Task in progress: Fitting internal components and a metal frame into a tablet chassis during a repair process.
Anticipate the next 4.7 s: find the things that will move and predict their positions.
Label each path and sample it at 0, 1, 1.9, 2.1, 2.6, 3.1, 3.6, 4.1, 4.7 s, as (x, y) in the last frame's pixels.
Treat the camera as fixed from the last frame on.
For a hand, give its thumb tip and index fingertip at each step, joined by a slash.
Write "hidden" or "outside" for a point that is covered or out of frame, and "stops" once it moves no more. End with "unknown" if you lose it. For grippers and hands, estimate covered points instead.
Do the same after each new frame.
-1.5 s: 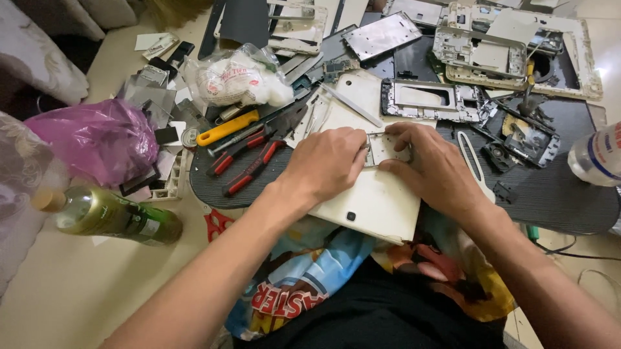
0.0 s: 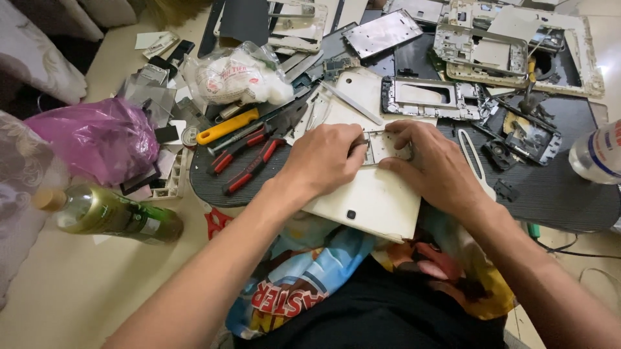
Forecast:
left hand: (358, 142)/(351, 157) (357, 146)/(351, 155) (358, 152)/(350, 160) (355, 145)/(350, 156) (358, 148)/(351, 158) (357, 141)/(351, 150) (353, 135)/(347, 146) (368, 141)/(365, 148) (371, 159)/(371, 163)
right hand: (385, 162)/(398, 150) (384, 161)/(398, 149) (383, 164)/(396, 149) (383, 163)/(397, 149) (384, 165)/(397, 151) (384, 162)/(396, 150) (382, 162)/(395, 147) (383, 150)/(386, 128) (384, 148)/(384, 155)

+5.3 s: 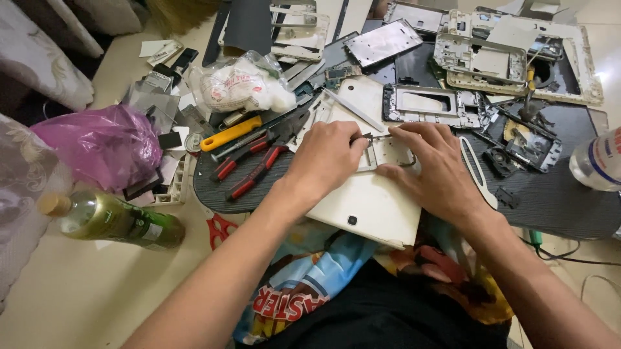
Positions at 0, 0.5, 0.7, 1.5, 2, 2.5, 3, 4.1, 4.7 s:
left hand: (359, 139)/(360, 150) (361, 147)/(357, 159) (359, 144)/(355, 159) (356, 152)/(356, 168) (356, 149)/(356, 165) (357, 155)/(358, 170) (356, 150)/(357, 163) (357, 152)/(359, 172) (357, 153)/(361, 170)

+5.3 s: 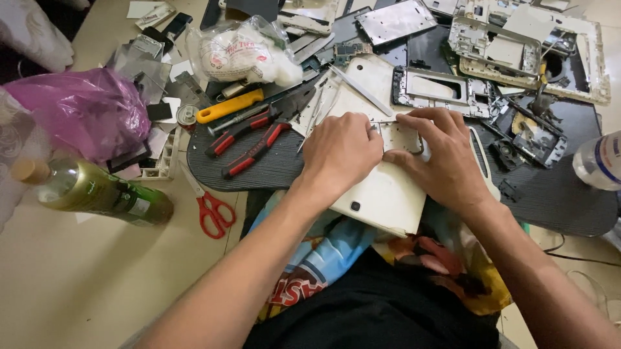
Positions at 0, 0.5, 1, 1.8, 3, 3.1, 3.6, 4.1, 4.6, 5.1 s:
silver metal phone frame: (386, 138) (382, 136) (381, 137) (380, 134) (418, 124) (417, 124) (408, 133) (404, 131) (408, 126) (386, 138)
small metal scraper blade: (373, 127) (355, 107) (371, 118) (340, 87) (336, 93) (336, 94) (339, 94) (340, 94) (339, 93) (327, 79)
left hand: (369, 136)/(365, 147) (352, 116)/(354, 127) (365, 121)/(363, 132) (346, 89)/(352, 100) (337, 98)/(343, 114) (337, 99)/(344, 115) (341, 100)/(345, 115) (338, 97)/(344, 112) (338, 97)/(344, 112) (328, 83)/(331, 101)
right hand: (386, 153)/(395, 114) (388, 151)/(402, 113) (387, 155)/(401, 113) (391, 144)/(395, 121) (431, 120)/(430, 125) (433, 118)/(428, 126) (425, 127)/(418, 133) (420, 126)/(410, 134) (419, 122)/(414, 126) (396, 145)/(389, 133)

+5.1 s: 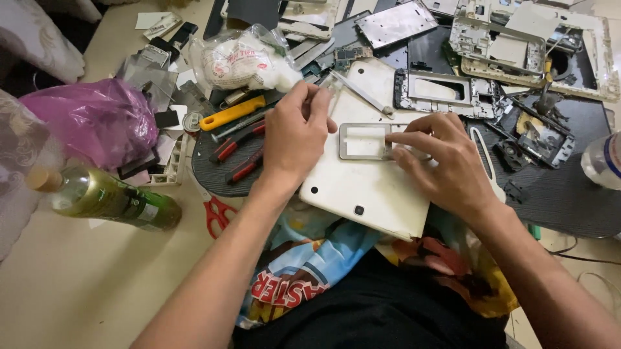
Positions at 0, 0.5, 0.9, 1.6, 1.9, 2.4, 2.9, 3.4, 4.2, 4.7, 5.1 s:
small metal scraper blade: (326, 85) (383, 121) (382, 133) (383, 130) (382, 131) (381, 126) (380, 117) (373, 126) (376, 128) (378, 131) (377, 136)
left hand: (327, 90)/(332, 107) (375, 125)/(373, 137) (375, 132)/(375, 142) (377, 132)/(373, 139) (377, 133)/(373, 140) (373, 130)/(369, 140) (370, 121)/(373, 131) (373, 131)/(368, 137) (372, 129)/(367, 137) (372, 132)/(367, 139) (373, 136)/(369, 143)
right hand: (399, 149)/(391, 136) (392, 153)/(399, 112) stops

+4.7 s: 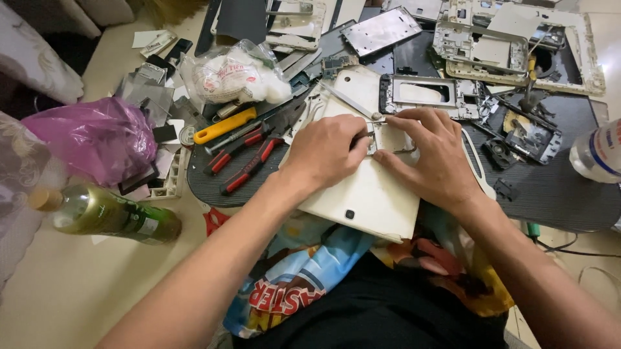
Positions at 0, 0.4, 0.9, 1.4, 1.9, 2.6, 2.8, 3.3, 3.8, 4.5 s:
small metal scraper blade: (367, 136) (367, 141) (366, 140) (365, 141) (365, 140) (361, 122) (359, 119) (360, 124) (362, 125) (358, 112)
left hand: (361, 137)/(358, 144) (362, 141)/(360, 147) (363, 139)/(357, 149) (361, 140)/(357, 151) (361, 142)/(357, 153) (361, 128)/(360, 138) (360, 127)/(357, 135) (358, 128)/(355, 136) (359, 129)/(356, 139) (358, 114)/(356, 129)
right hand: (378, 154)/(385, 120) (379, 154)/(386, 119) (377, 154)/(385, 119) (376, 153)/(385, 119) (375, 154)/(383, 119) (380, 153)/(384, 121) (380, 153)/(371, 136) (377, 165)/(371, 161) (381, 164)/(387, 156) (378, 151)/(379, 134)

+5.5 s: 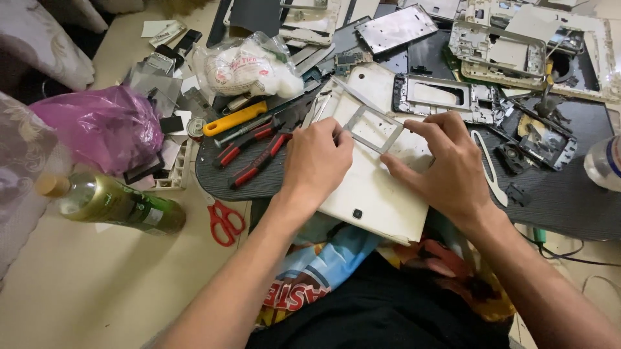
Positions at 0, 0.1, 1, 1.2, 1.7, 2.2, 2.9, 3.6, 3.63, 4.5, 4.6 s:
silver metal phone frame: (393, 141) (392, 141) (393, 142) (392, 142) (391, 142) (401, 132) (373, 102) (388, 147) (388, 147) (391, 141) (391, 139)
small metal scraper blade: (344, 130) (348, 133) (345, 129) (343, 127) (345, 124) (346, 121) (384, 126) (400, 142) (399, 142) (382, 136) (381, 137)
left hand: (343, 132)/(342, 143) (347, 136)/(347, 148) (342, 134)/(342, 144) (339, 132)/(341, 141) (344, 138)/(343, 148) (346, 129)/(344, 142) (382, 133)/(383, 145) (391, 148)/(394, 154) (390, 148)/(393, 154) (378, 140)/(377, 155) (379, 140)/(377, 156)
right hand: (384, 156)/(408, 122) (384, 156)/(408, 121) (388, 156)/(408, 123) (385, 158)/(407, 124) (383, 158)/(407, 124) (399, 145)/(418, 109) (416, 82)/(418, 88) (408, 102)/(396, 137) (408, 102)/(396, 137) (417, 97)/(402, 129) (419, 98)/(400, 130)

